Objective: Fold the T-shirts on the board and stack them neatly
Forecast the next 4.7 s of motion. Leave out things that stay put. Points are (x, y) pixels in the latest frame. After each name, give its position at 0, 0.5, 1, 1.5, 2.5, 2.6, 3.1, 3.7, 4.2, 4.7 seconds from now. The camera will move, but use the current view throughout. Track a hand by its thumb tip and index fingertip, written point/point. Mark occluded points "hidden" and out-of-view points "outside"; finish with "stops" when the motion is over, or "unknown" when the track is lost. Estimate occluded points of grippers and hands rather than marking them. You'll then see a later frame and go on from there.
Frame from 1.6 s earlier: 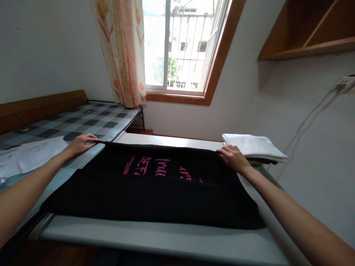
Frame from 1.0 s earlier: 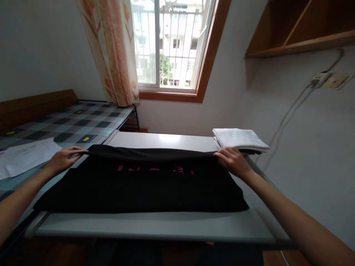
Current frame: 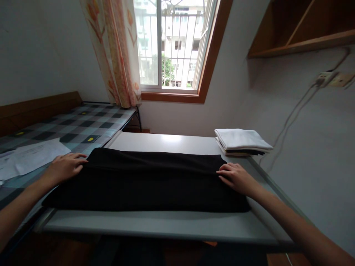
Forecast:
black T-shirt with pink lettering: (153, 180) (156, 181) (157, 179) (156, 154) stops
right hand: (220, 175)/(217, 175) (199, 154)/(197, 154) (197, 151)/(199, 153) (190, 134)/(193, 134) (206, 150)/(205, 146) (207, 150)/(206, 147) (207, 151)/(206, 145) (207, 148)/(205, 147) (210, 148)/(206, 146) (210, 151)/(207, 151)

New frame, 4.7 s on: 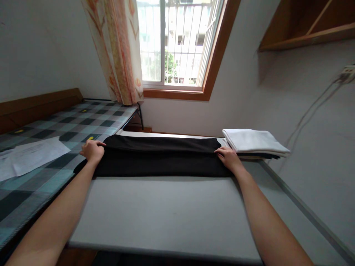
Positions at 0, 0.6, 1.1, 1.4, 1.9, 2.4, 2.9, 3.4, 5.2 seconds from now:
left hand: (100, 147)/(104, 145) (136, 149)/(138, 143) (120, 146)/(114, 140) (134, 148)/(135, 140) (138, 152)/(141, 145) unknown
right hand: (218, 153)/(214, 153) (198, 156)/(198, 148) (197, 156)/(199, 147) (197, 155)/(199, 148) (178, 148)/(180, 141) (185, 146)/(187, 141) (199, 146)/(200, 140) (208, 164)/(213, 167) (211, 164)/(212, 167)

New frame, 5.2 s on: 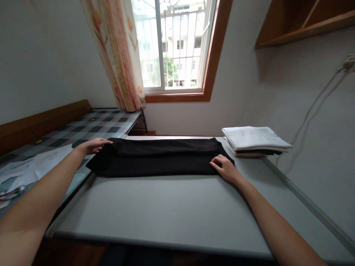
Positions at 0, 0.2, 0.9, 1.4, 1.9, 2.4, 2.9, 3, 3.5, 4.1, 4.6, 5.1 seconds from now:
black T-shirt with pink lettering: hidden (168, 157) (178, 157) (178, 157) (178, 157) (178, 157) (178, 157) (178, 157) (178, 157) (177, 156) (167, 156) (165, 157)
right hand: (211, 162)/(212, 166) (211, 162)/(212, 166) (211, 163)/(212, 166) (211, 161)/(211, 164) (172, 153)/(175, 144) (201, 146)/(204, 141) (213, 145)/(221, 142) (213, 146)/(218, 142) (213, 146)/(218, 142) (211, 140)/(213, 138) (183, 146)/(184, 141) (181, 158)/(188, 157)

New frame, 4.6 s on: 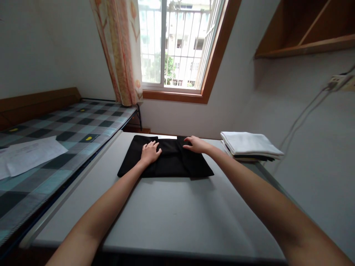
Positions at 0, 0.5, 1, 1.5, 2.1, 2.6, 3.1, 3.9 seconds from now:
left hand: (160, 149)/(159, 144) (160, 148)/(160, 144) (197, 186)/(198, 173) (177, 167)/(179, 167) (174, 175)/(170, 172) (184, 167)/(181, 151) (182, 163)/(180, 151) (181, 163)/(179, 151)
right hand: (183, 147)/(183, 142) (182, 160)/(188, 159) (188, 139)/(185, 136) (182, 131)/(182, 130) (177, 138)/(179, 136) (178, 142)/(177, 138) (180, 152)/(181, 144) (175, 146)/(175, 140)

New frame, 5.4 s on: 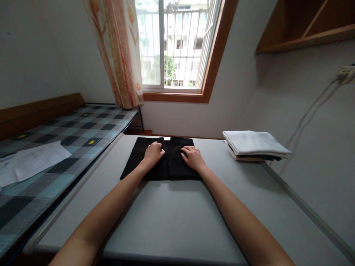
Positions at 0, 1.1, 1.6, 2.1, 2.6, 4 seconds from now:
left hand: (162, 150)/(161, 151) (163, 152)/(162, 151) (163, 152)/(161, 151) (164, 152)/(161, 151) (165, 154)/(163, 151) (165, 150)/(168, 144)
right hand: (181, 153)/(180, 150) (165, 154)/(171, 147) (173, 149)/(175, 148) (163, 149)/(168, 150) (171, 174)/(169, 165) (186, 150)/(187, 144)

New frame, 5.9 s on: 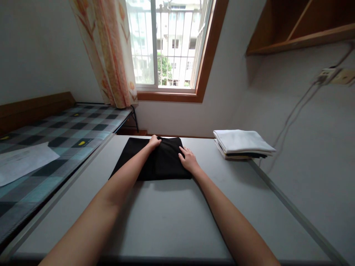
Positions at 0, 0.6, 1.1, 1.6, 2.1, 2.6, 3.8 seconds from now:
black T-shirt with pink lettering: (155, 158) (154, 159) (154, 159) (154, 159) (156, 159) (165, 157) (166, 158)
right hand: (179, 154)/(179, 147) (179, 154)/(179, 147) (179, 154)/(180, 147) (179, 150)/(177, 151) (181, 152)/(181, 152) (186, 148)/(190, 145) (171, 155)/(171, 148)

